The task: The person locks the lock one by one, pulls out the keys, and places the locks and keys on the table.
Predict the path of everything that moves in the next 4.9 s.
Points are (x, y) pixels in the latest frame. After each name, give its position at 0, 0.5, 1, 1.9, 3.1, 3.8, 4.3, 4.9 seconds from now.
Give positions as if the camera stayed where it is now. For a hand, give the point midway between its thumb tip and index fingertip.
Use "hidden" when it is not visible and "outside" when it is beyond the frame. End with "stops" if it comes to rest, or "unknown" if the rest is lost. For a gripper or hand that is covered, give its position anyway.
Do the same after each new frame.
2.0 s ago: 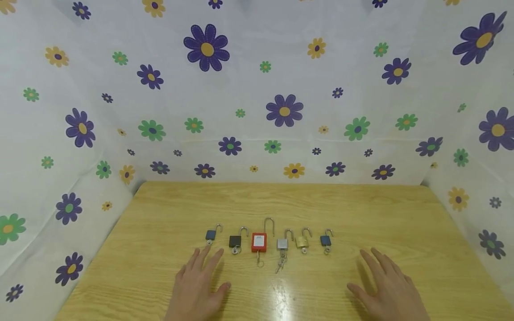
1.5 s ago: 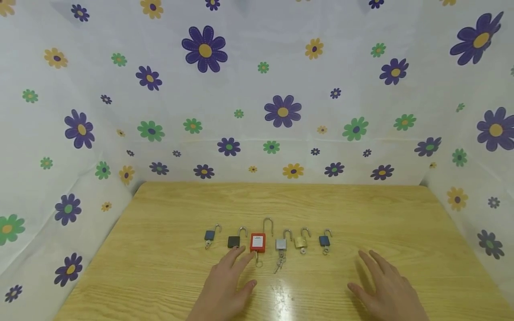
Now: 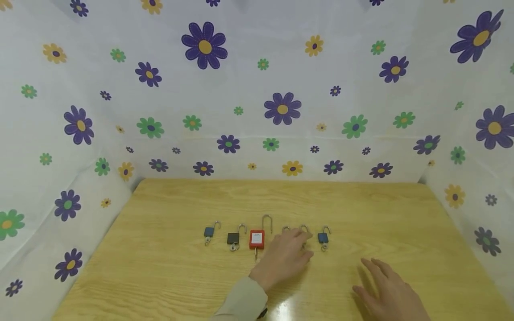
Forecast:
small blue padlock: (323, 237) (323, 237) (325, 236) (321, 236) (307, 247) (314, 260) (315, 261) (312, 255)
small silver key: (324, 247) (324, 247) hidden hidden (307, 258) (313, 272) (313, 273) (311, 267)
left hand: (301, 238) (311, 230) (314, 232) (309, 233) (298, 244) (303, 254) (304, 255) (301, 250)
right hand: (342, 267) (340, 267) (337, 265) (345, 260) (330, 245) (313, 245) (307, 247) (307, 239)

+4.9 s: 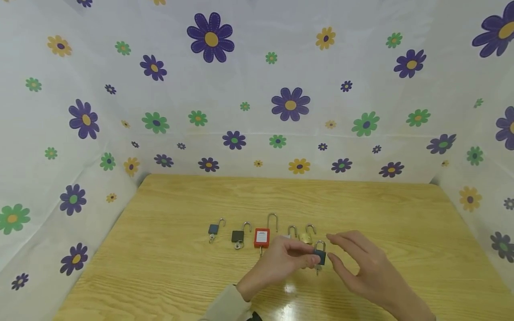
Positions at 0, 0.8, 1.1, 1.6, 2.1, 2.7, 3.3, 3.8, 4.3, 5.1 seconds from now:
small blue padlock: (320, 257) (318, 256) (319, 257) (318, 260) (317, 260) (317, 263) (316, 260) (311, 256) (310, 250) (314, 253)
left hand: (307, 251) (306, 249) (306, 250) (305, 252) (305, 252) (304, 255) (303, 252) (300, 250) (298, 245) (304, 245)
right hand: (315, 241) (313, 243) (311, 247) (308, 249) (308, 252) (308, 255) (305, 252) (306, 250) (306, 259) (303, 258)

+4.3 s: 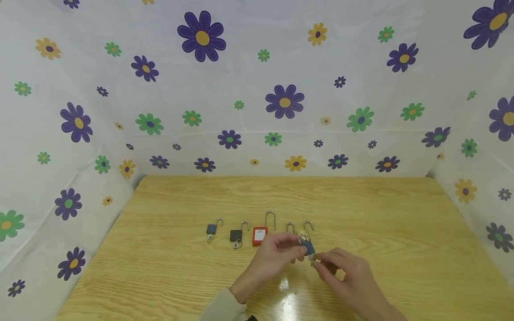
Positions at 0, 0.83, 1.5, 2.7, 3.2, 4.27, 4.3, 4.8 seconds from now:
small blue padlock: (308, 247) (311, 250) (305, 238) (285, 239) (287, 242) (324, 239) stops
small silver key: (313, 260) (313, 264) (312, 263) (332, 260) stops
left hand: (296, 242) (301, 243) (294, 229) (274, 232) (277, 235) (313, 235) stops
right hand: (303, 257) (301, 255) (301, 257) (323, 256) (322, 257) (342, 255) stops

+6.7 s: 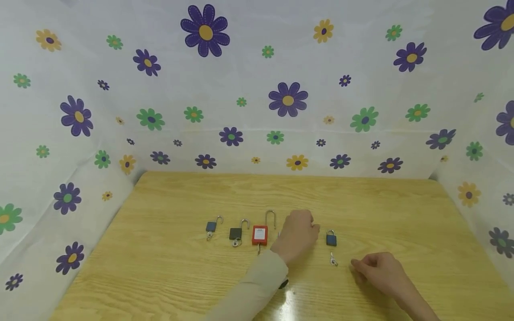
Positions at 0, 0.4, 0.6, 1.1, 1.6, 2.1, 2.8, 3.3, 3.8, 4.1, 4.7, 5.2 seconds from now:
brass padlock: hidden (306, 231) (307, 231) (307, 232) (308, 234) (311, 230) (308, 232) (303, 242) (306, 247) (311, 248) stops
round-headed silver key: hidden hidden hidden hidden hidden hidden (307, 243) (302, 251) (304, 255) (306, 257) stops
left hand: (302, 225) (295, 233) (296, 236) (295, 233) (295, 235) (300, 228) (297, 228) (294, 241) (296, 242) (300, 247) stops
right hand: (341, 261) (336, 262) (336, 261) (333, 261) (331, 262) (331, 261) (326, 243) (316, 240) (306, 235) stops

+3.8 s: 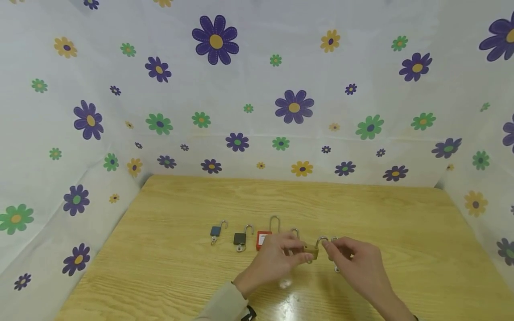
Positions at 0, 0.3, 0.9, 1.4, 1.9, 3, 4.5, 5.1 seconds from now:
brass padlock: (312, 252) (317, 254) (316, 254) (316, 255) (315, 255) (315, 258) stops
round-headed silver key: (309, 261) (311, 263) (314, 265) (313, 266) (312, 266) (312, 269) (318, 274) (317, 272)
left hand: (301, 248) (306, 253) (306, 254) (305, 253) (304, 251) (303, 254) (309, 257) (306, 254)
right hand: (311, 240) (311, 238) (309, 238) (308, 239) (307, 240) (306, 249) (311, 252) (306, 248)

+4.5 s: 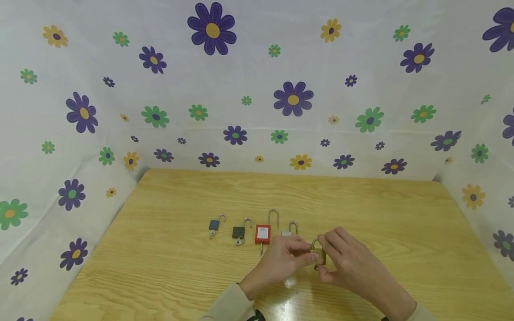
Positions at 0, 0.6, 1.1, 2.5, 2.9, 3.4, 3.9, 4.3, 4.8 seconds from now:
brass padlock: (319, 256) (316, 254) (312, 245) (312, 244) (313, 243) (305, 231) (301, 235) stops
round-headed silver key: (316, 267) (316, 265) (314, 256) (315, 258) (315, 257) (312, 264) (319, 257) (317, 260) (314, 259)
left hand: (307, 251) (304, 248) (300, 240) (300, 238) (301, 237) (293, 229) (291, 230) stops
right hand: (310, 246) (305, 242) (307, 252) (301, 254) (302, 255) (301, 259) (309, 256) stops

